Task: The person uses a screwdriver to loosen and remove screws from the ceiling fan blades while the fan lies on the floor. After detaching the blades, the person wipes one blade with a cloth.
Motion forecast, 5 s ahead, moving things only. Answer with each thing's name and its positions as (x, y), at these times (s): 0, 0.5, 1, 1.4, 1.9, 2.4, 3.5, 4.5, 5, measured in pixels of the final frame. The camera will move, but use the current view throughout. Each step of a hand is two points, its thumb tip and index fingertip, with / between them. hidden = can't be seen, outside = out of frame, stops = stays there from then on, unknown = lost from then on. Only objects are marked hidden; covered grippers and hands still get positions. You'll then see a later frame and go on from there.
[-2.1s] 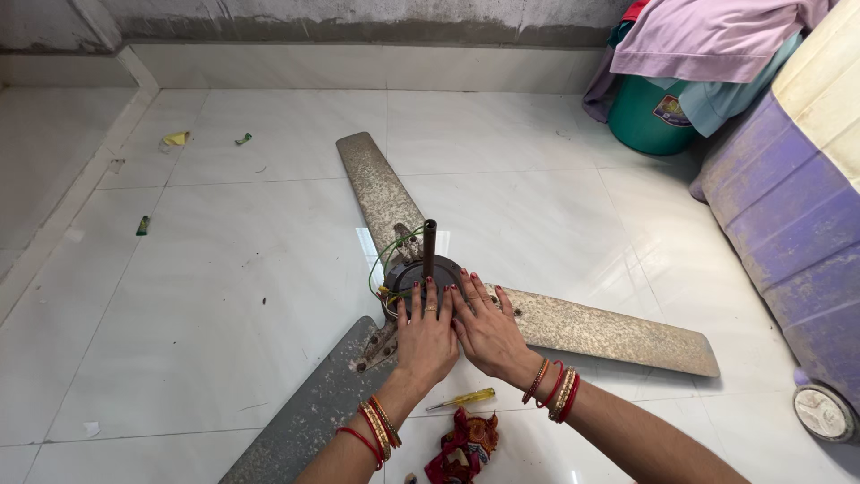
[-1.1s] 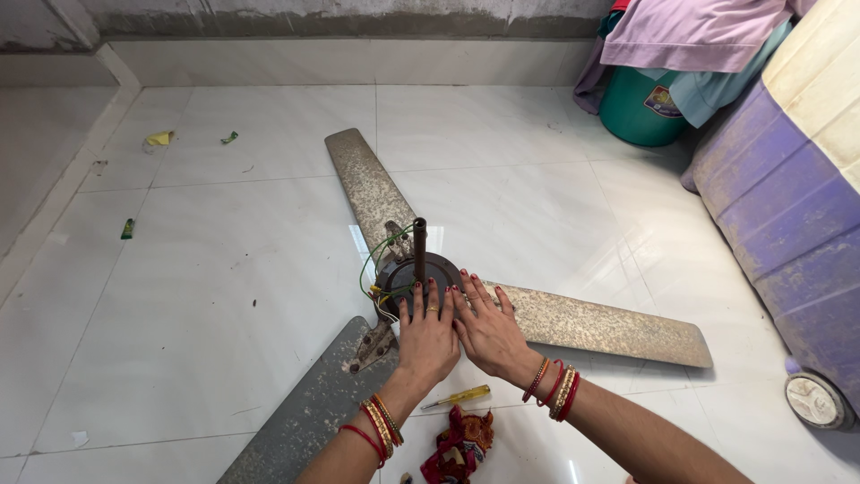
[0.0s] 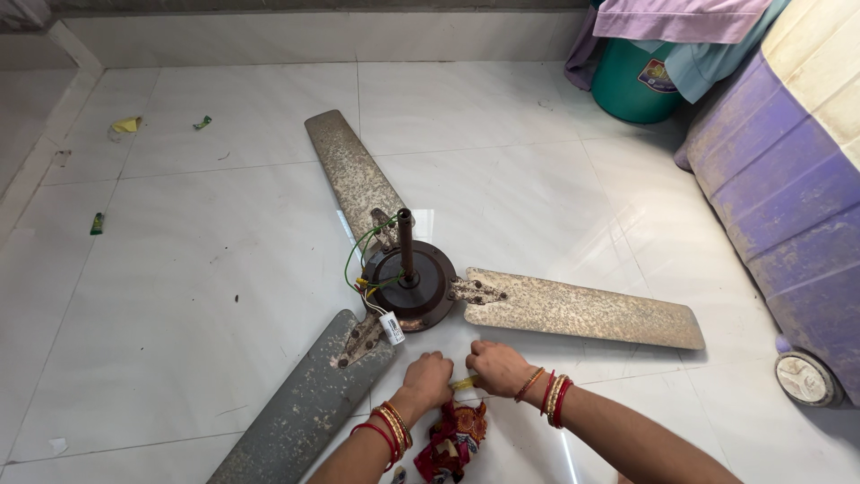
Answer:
yellow-handled screwdriver: (461, 383) (454, 311) (456, 271) stops
left hand: (445, 392)/(445, 376) (451, 323)/(448, 318) (458, 277)/(458, 270) (459, 280)/(458, 271) (459, 280)/(457, 269) (460, 280)/(459, 267) (462, 276)/(455, 237) (455, 276)/(451, 242) (458, 279)/(453, 248)
right hand: (476, 383)/(477, 368) (463, 309)/(462, 299) (459, 268)/(456, 253) (459, 270)/(454, 254) (464, 273)/(450, 253) (465, 271)/(445, 254) (457, 269)/(447, 258) (453, 277)/(451, 259) (456, 276)/(443, 260)

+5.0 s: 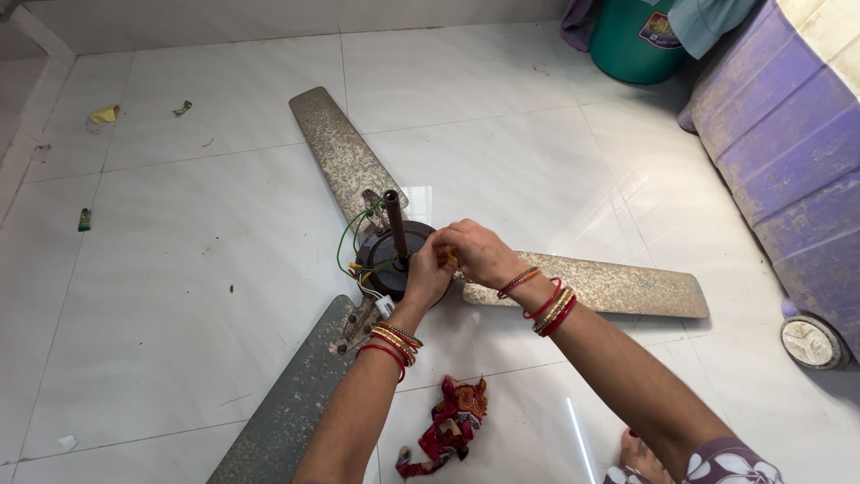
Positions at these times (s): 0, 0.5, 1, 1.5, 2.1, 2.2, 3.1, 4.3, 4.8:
yellow-handled screwdriver: (447, 255) (449, 246) (436, 254) (435, 254) (432, 256) (432, 256) (430, 256) (450, 294) (447, 277)
small dark screw: hidden hidden (451, 268) (453, 262) (448, 263) (449, 267) (449, 271) (459, 335) (464, 361)
left hand: (454, 261)/(448, 228) (449, 254)/(448, 244) (439, 264)/(434, 259) (438, 265)/(433, 258) (436, 268)/(435, 264) (435, 268)/(435, 264) (433, 268)/(433, 264) (448, 309)/(447, 301) (446, 288)/(449, 274)
right hand: (450, 258)/(436, 243) (447, 251)/(447, 221) (454, 266)/(455, 265) (463, 264)/(458, 260) (453, 265)/(455, 262) (456, 269)/(453, 268) (461, 272)/(452, 271) (461, 336)/(459, 333) (457, 285)/(453, 276)

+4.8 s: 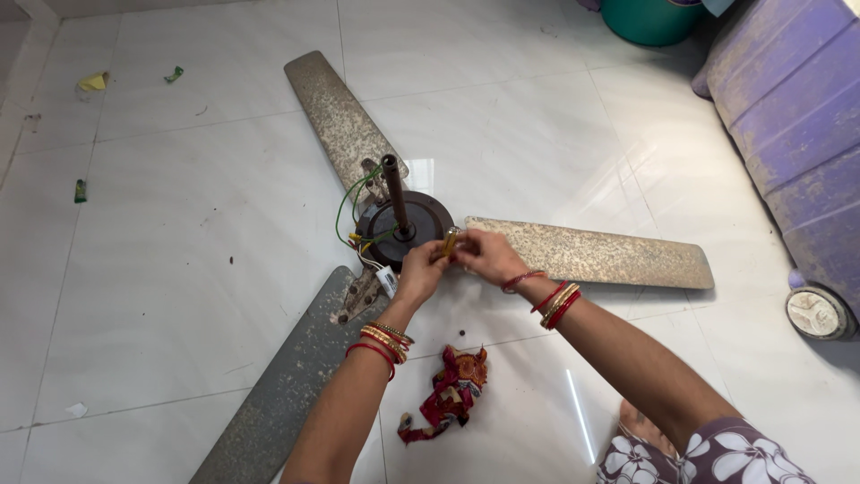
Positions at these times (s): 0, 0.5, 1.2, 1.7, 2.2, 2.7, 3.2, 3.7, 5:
yellow-handled screwdriver: (447, 247) (460, 204) (458, 204) (458, 202) (462, 201) (461, 203) (460, 207) (458, 205) (462, 199)
left hand: (447, 258)/(450, 245) (457, 211)/(461, 194) (452, 214)/(460, 198) (452, 204)/(461, 175) (460, 198)/(465, 184) (460, 197)/(464, 188) (466, 207)/(454, 200) (458, 200)/(453, 194) (461, 198)/(457, 191)
right hand: (457, 255)/(454, 246) (459, 207)/(461, 197) (456, 209)/(464, 203) (462, 211)/(459, 199) (461, 206)/(472, 201) (455, 208)/(471, 203) (458, 215)/(458, 203) (461, 211)/(447, 184) (462, 203)/(456, 170)

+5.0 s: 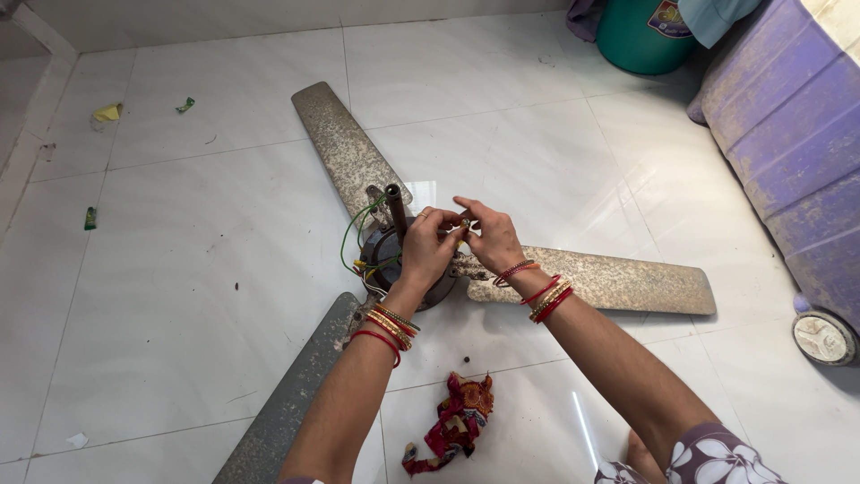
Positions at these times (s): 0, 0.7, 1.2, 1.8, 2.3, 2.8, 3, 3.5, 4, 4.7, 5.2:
left hand: (461, 228)/(457, 220) (465, 230)/(454, 224) (464, 228)/(460, 217) (455, 223)/(453, 218) (455, 225)/(458, 202) (455, 222)/(457, 215) stops

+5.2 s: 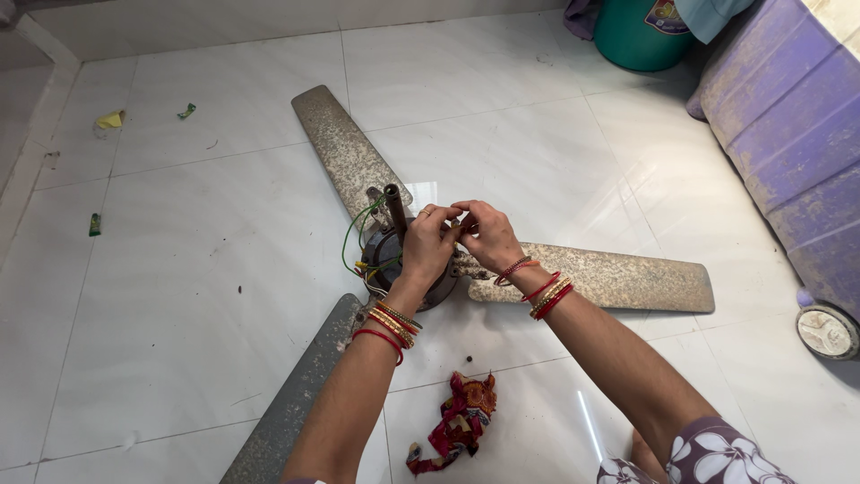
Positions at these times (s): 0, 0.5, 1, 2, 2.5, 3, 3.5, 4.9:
yellow-handled screwdriver: (456, 229) (455, 227) (454, 226) (450, 279) (451, 277) (449, 276) hidden hidden
small dark screw: hidden hidden hidden (457, 253) (454, 252) (462, 257) (455, 276) hidden
left hand: (456, 228)/(458, 213) (458, 229)/(455, 215) (454, 226)/(449, 216) (446, 294)/(451, 272) (447, 295)/(452, 273) (444, 294)/(452, 269) (435, 301)/(444, 280) (474, 281)/(485, 254)
right hand: (463, 233)/(455, 209) (461, 234)/(453, 211) (456, 240)/(453, 224) (468, 255)/(454, 250) (463, 260)/(451, 250) (473, 256)/(458, 252) (467, 281)/(453, 274) (514, 287)/(506, 290)

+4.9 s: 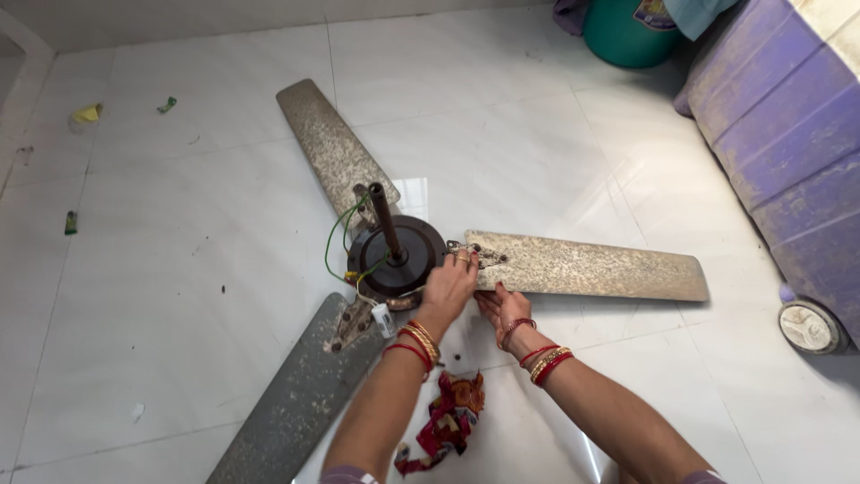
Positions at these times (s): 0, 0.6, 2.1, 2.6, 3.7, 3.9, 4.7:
yellow-handled screwdriver: hidden hidden (474, 300) (355, 258) (356, 271) (359, 269) (366, 265)
speckled fan blade with green logo: (586, 266) (573, 200) (504, 189) stops
white wired fan capacitor: (383, 319) (383, 319) (383, 319) (383, 319) (329, 264) (330, 262) hidden
left hand: (460, 278)/(470, 251) (479, 246)/(480, 248) (483, 249)/(481, 248) (356, 244)/(359, 231) (339, 280)/(331, 261) (349, 291)/(351, 275) (355, 267)/(358, 252)
right hand: (500, 283)/(492, 287) (509, 243)/(509, 237) (497, 237)/(495, 226) (359, 266)/(357, 239) (361, 280)/(344, 258) (362, 278)/(350, 257) (366, 273)/(367, 251)

